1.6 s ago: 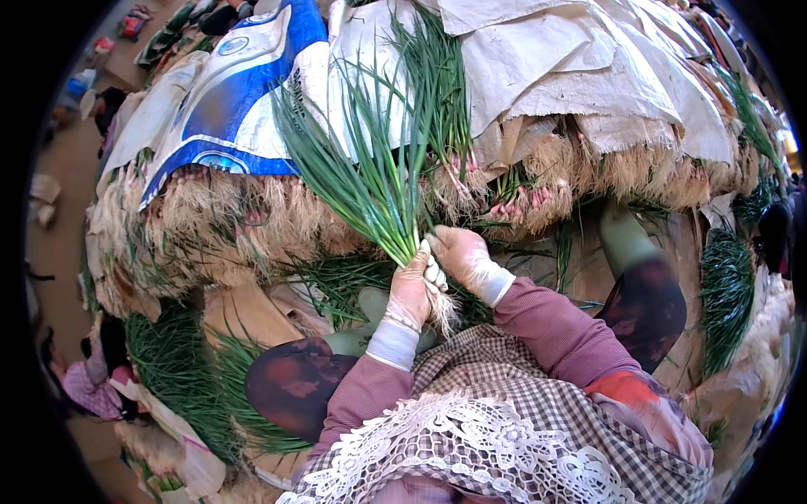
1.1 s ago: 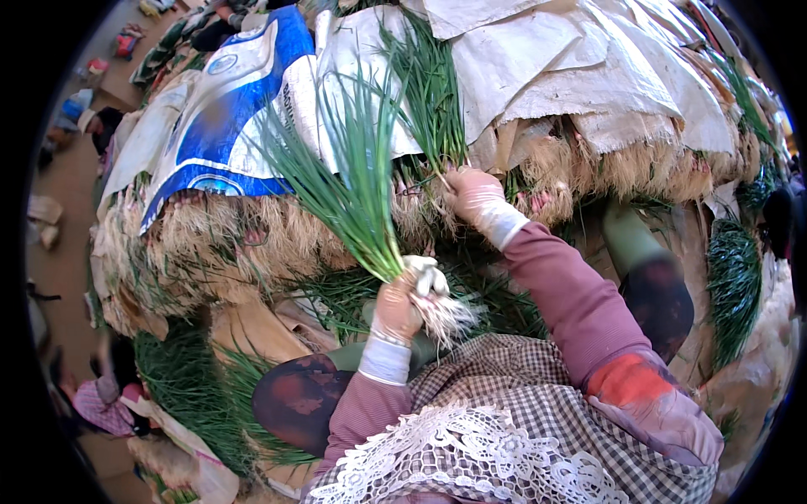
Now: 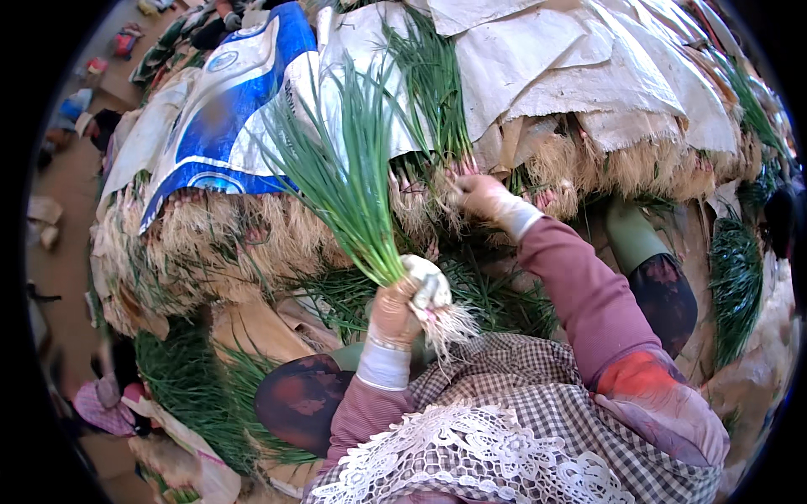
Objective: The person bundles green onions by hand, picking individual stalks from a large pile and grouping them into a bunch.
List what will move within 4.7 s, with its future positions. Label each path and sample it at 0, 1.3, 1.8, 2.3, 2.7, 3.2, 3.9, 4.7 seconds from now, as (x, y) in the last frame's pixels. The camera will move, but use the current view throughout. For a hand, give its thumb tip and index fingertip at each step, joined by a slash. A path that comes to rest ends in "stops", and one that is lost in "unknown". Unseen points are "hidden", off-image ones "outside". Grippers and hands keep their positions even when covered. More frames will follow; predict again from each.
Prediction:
large bunch of green onions: (359, 214) (363, 225) (327, 230) (330, 222) (365, 222) (372, 218) (363, 223) (341, 223)
loose handful of green onions: (438, 101) (438, 101) (438, 101) (438, 101) (438, 101) (438, 101) (438, 101) (407, 114)
left hand: (415, 274)/(426, 280) (416, 256)/(426, 271) (353, 260)/(375, 258) (375, 262)/(390, 262) (415, 260)/(430, 257) (416, 262)/(431, 259) (412, 258)/(421, 252) (388, 255)/(401, 243)
right hand: (453, 199)/(458, 192) (444, 228)/(438, 231) (462, 279)/(466, 283) (421, 232)/(417, 236) (438, 223)/(440, 239) (449, 269)/(459, 260) (454, 224)/(448, 242) (435, 173)/(445, 152)

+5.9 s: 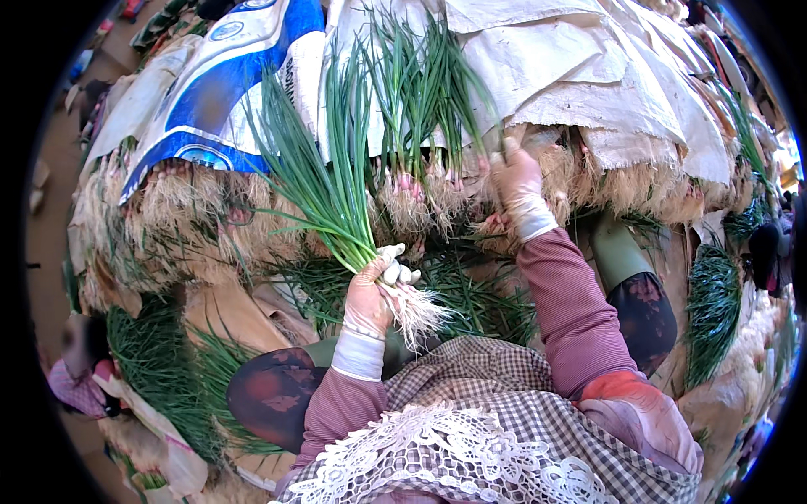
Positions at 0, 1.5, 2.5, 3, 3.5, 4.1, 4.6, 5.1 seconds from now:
large bunch of green onions: (340, 214) (339, 207) (353, 208) (343, 209) (315, 207) (319, 213) (335, 213) (277, 220)
left hand: (385, 254)/(399, 249) (382, 247)/(395, 248) (399, 253)/(408, 253) (376, 251)/(394, 243) (367, 253)/(376, 243) (361, 260)/(376, 245) (385, 251)/(396, 248) (341, 279)/(345, 270)
right hand: (496, 153)/(495, 152) (428, 187)/(441, 192) (407, 218)/(405, 222) (422, 249)/(430, 242) (452, 169)/(449, 165) (396, 188)/(409, 179) (377, 245)/(379, 242) (399, 174)/(402, 169)

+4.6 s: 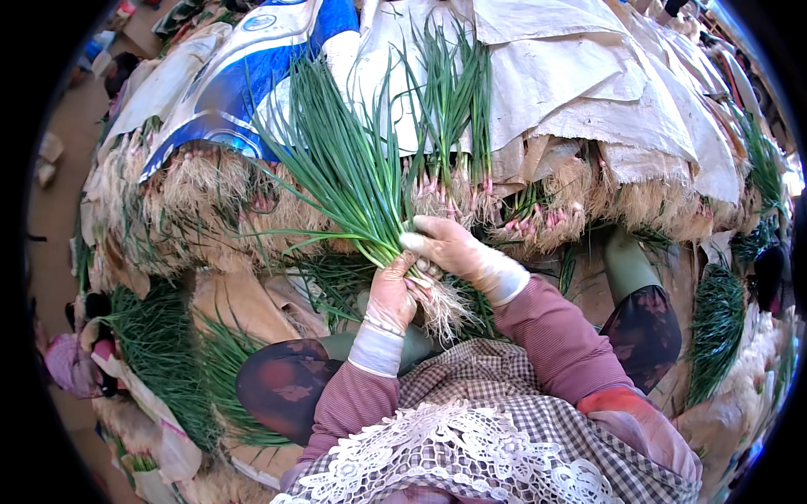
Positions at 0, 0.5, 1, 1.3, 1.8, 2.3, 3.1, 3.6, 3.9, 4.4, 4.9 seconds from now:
large bunch of green onions: (363, 208) (313, 205) (355, 205) (366, 208) (389, 206) (399, 215) (360, 186) (358, 178) (363, 170) (362, 159) (369, 162)
white woven sack: (637, 111) (637, 111) (637, 111) (637, 111) (637, 111) (637, 111) (684, 103) (676, 100) (689, 112) (712, 167) (679, 191)
left hand: (409, 249)/(419, 246) (372, 268)/(376, 260) (413, 253)/(420, 247) (415, 254)/(422, 251) (455, 261)/(455, 258) (469, 236)/(473, 234) (411, 226)/(413, 221) (403, 217)/(406, 216) (405, 205)/(407, 204) (408, 194)/(412, 195) (406, 191)/(414, 199)
right hand: (403, 241)/(404, 239) (425, 177)/(428, 172) (419, 237)/(416, 239) (420, 215)/(419, 226) (439, 225)/(450, 225) (468, 272)/(486, 219) (665, 133)/(655, 136) (692, 151)/(690, 152) (723, 161)/(721, 155) (682, 238)/(661, 222) (736, 261)/(742, 259)

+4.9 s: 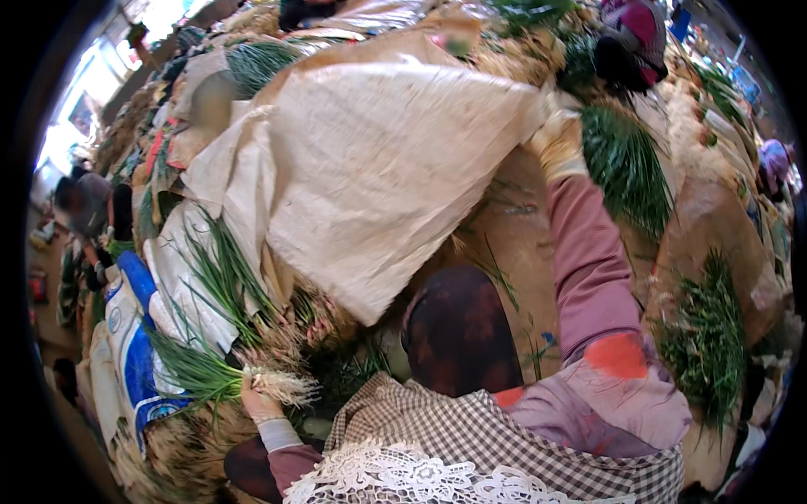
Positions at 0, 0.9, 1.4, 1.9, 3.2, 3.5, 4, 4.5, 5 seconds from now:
large bunch of green onions: (212, 375) (217, 358) (218, 356) (221, 364) (173, 362) (157, 332) (462, 179) (529, 269) (534, 277)
white woven sack: (385, 170) (564, 252) (617, 208) (545, 258) (544, 260) (527, 258) stops
left hand: (244, 370)/(250, 371) (244, 347)/(251, 348) (247, 338)/(252, 341) (249, 351)/(257, 351) (213, 396)/(214, 383) (200, 380)/(208, 363) (439, 268)/(439, 241) (313, 323)/(312, 311) (274, 381)/(280, 373)
right hand: (536, 118)/(543, 106) (644, 234)/(631, 228) (671, 255)/(659, 244) (541, 313)/(532, 323) (434, 284)/(455, 266) (380, 252)/(377, 252) (436, 216)/(444, 186) (510, 303)/(533, 292) (504, 313)/(532, 305)

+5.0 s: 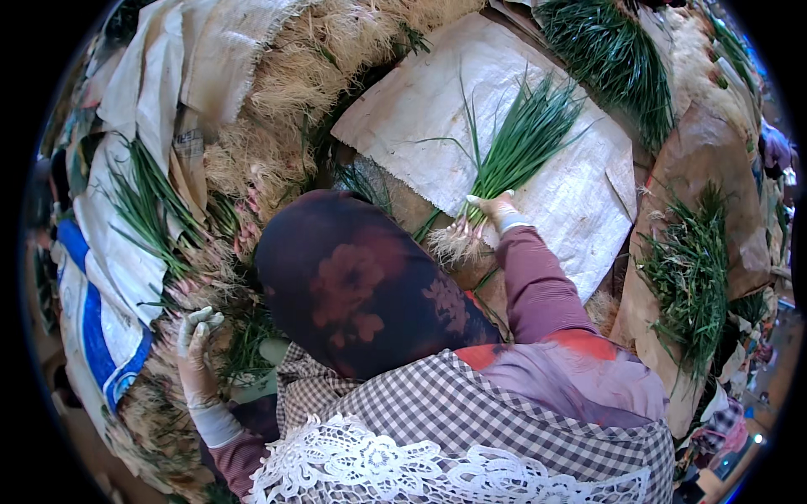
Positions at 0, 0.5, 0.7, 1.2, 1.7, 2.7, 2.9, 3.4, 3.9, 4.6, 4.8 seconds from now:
small bunch of green onions: hidden hidden hidden hidden hidden hidden hidden (183, 301) (175, 333) (171, 342) (167, 334)
single green onion stalk: hidden hidden (493, 187) (590, 128) (690, 253) hidden hidden hidden hidden hidden hidden
left hand: (199, 328)/(207, 314) (222, 333)/(229, 317) (219, 341)/(225, 326) (200, 308)/(207, 291) (205, 272)/(215, 254) (200, 336)/(216, 335) (197, 328)/(209, 307) (191, 331)/(203, 326) (204, 321)/(214, 310) (191, 344)/(204, 340) (191, 348)/(200, 342)
right hand: (472, 201)/(504, 194) (489, 177)/(497, 179) (477, 182)/(485, 185) (603, 124)/(599, 131) (658, 215)/(655, 213) (225, 267)/(232, 258) (225, 292)/(231, 289) (209, 295)/(219, 284) (205, 267)/(214, 257) (174, 333)/(184, 337) (200, 318)/(206, 321)

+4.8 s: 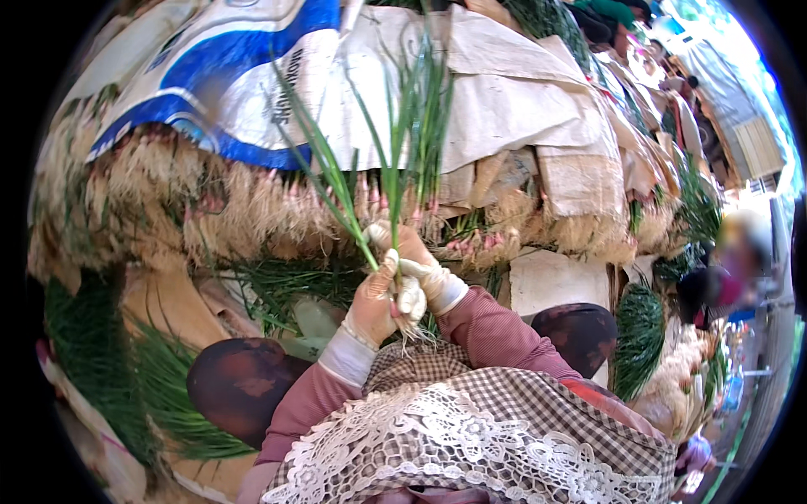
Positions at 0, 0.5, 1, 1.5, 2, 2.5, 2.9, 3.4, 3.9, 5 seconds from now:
small bunch of green onions: (376, 214) (355, 220) (362, 208) (338, 197) (342, 208) (355, 213) (358, 218) (350, 212) (343, 209) (337, 203)
left hand: (379, 253)/(416, 270) (387, 251)/(404, 253) (376, 248)/(393, 262) (380, 255)/(386, 256) (373, 244)/(386, 247) (385, 252)/(403, 259) (398, 260)/(398, 269) (396, 260)/(404, 259) (380, 250)/(390, 253) (378, 249)/(386, 245)
right hand: (371, 235)/(362, 240) (402, 212)/(413, 211) (397, 224)/(383, 242) (403, 238)/(413, 238) (388, 261)/(399, 259) (380, 245)/(375, 255) (393, 233)/(389, 237) (422, 210)/(433, 207) (393, 259)/(397, 256) (399, 269)/(407, 259)

